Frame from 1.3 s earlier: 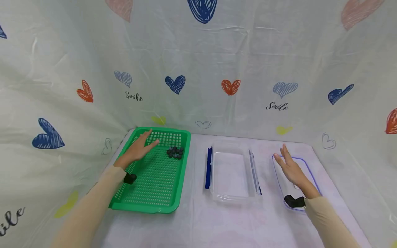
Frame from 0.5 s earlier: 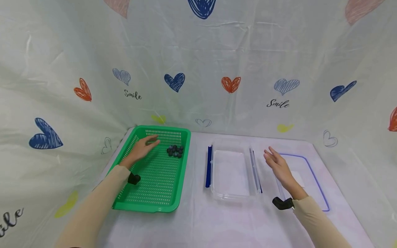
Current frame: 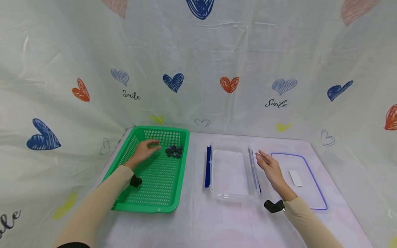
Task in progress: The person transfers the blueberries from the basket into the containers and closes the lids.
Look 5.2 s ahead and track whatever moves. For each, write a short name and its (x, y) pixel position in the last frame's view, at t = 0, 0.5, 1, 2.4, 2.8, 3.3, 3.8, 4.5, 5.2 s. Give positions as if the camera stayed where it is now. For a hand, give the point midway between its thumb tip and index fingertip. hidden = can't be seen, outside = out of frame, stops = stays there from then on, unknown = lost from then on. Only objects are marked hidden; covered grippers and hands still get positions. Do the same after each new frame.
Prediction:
dark blueberry: (167, 151) (167, 151) (167, 151) (169, 149) (167, 148) (164, 147) (162, 144) (168, 138) (180, 133)
left hand: (157, 145) (158, 148) (161, 149) (165, 151) (163, 150) (160, 147) (159, 144) (164, 138) (177, 134)

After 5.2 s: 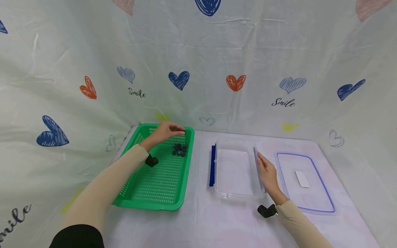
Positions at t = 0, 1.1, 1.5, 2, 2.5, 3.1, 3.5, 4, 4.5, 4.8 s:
dark blueberry: (185, 132) (205, 131) (213, 131) (224, 134) (230, 140) (233, 144) (234, 146) (232, 159) stops
left hand: (182, 133) (203, 131) (210, 132) (221, 133) (228, 140) (232, 144) (234, 147) (233, 146) (225, 138) (215, 134)

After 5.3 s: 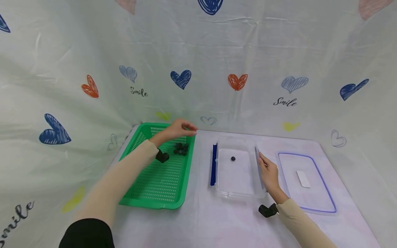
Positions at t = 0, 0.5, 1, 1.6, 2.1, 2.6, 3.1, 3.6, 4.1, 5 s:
dark blueberry: (176, 152) (176, 152) (176, 152) (176, 152) (176, 151) (176, 151) (175, 150) (174, 145) (171, 141) (179, 135)
left hand: (194, 132) (178, 139) (173, 146) (173, 150) (173, 152) (174, 152) (172, 152) (171, 147) (168, 142) (175, 136)

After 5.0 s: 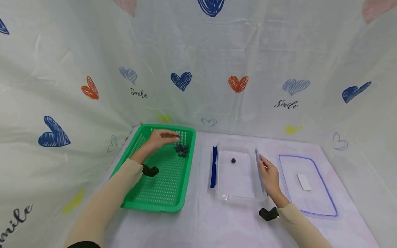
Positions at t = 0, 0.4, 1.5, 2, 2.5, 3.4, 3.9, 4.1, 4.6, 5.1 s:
dark blueberry: (179, 137) (185, 136) (205, 135) (215, 138) (224, 142) (229, 152) (221, 158) stops
left hand: (175, 137) (181, 137) (203, 136) (213, 139) (222, 143) (227, 153) (226, 152) (225, 149) (216, 141) (203, 137)

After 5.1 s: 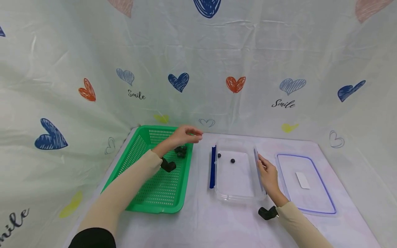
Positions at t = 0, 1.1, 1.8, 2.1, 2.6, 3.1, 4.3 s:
left hand: (201, 137) (174, 141) (168, 145) (168, 147) (170, 149) (172, 150) (175, 150)

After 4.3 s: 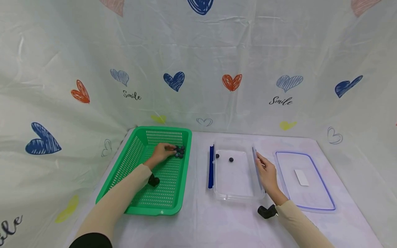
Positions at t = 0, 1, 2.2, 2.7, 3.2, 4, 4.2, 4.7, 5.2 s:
dark blueberry: (176, 149) (176, 149) (171, 146) (173, 144) (181, 142) (199, 141) (204, 140) (216, 141) (226, 144)
left hand: (172, 151) (173, 151) (167, 147) (170, 144) (179, 143) (197, 142) (203, 140) (215, 140) (225, 143)

